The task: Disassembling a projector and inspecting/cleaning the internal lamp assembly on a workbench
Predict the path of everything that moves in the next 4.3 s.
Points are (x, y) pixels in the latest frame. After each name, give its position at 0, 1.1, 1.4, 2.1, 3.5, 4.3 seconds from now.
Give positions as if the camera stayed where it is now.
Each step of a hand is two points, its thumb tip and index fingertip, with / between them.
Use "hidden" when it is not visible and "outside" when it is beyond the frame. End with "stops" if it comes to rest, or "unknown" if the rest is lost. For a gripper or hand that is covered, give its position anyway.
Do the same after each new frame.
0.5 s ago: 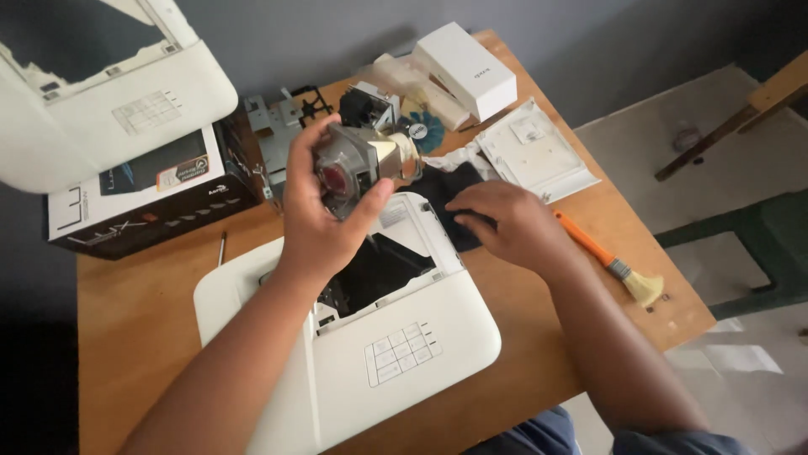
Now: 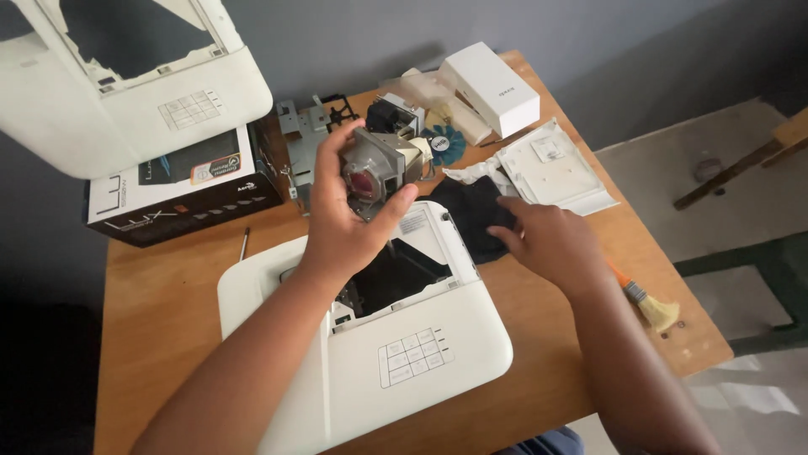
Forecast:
projector lamp assembly: (381, 168) (377, 160) (377, 151) (378, 162) (410, 197) (426, 195)
black cloth: (473, 215) (485, 178) (443, 188) (459, 204) stops
black tweezers: hidden (514, 240) (511, 232) (502, 212) (509, 202) (518, 199)
left hand: (413, 194)/(359, 123) (405, 180)/(354, 121) (404, 174)/(353, 111) (407, 182)/(354, 118) (440, 217)/(412, 150) (413, 214)/(438, 163)
right hand: (501, 235)/(503, 209) (509, 159)/(534, 159) (435, 179)/(428, 180) (520, 238)/(518, 233) (501, 202)/(501, 194) (507, 200)/(507, 187)

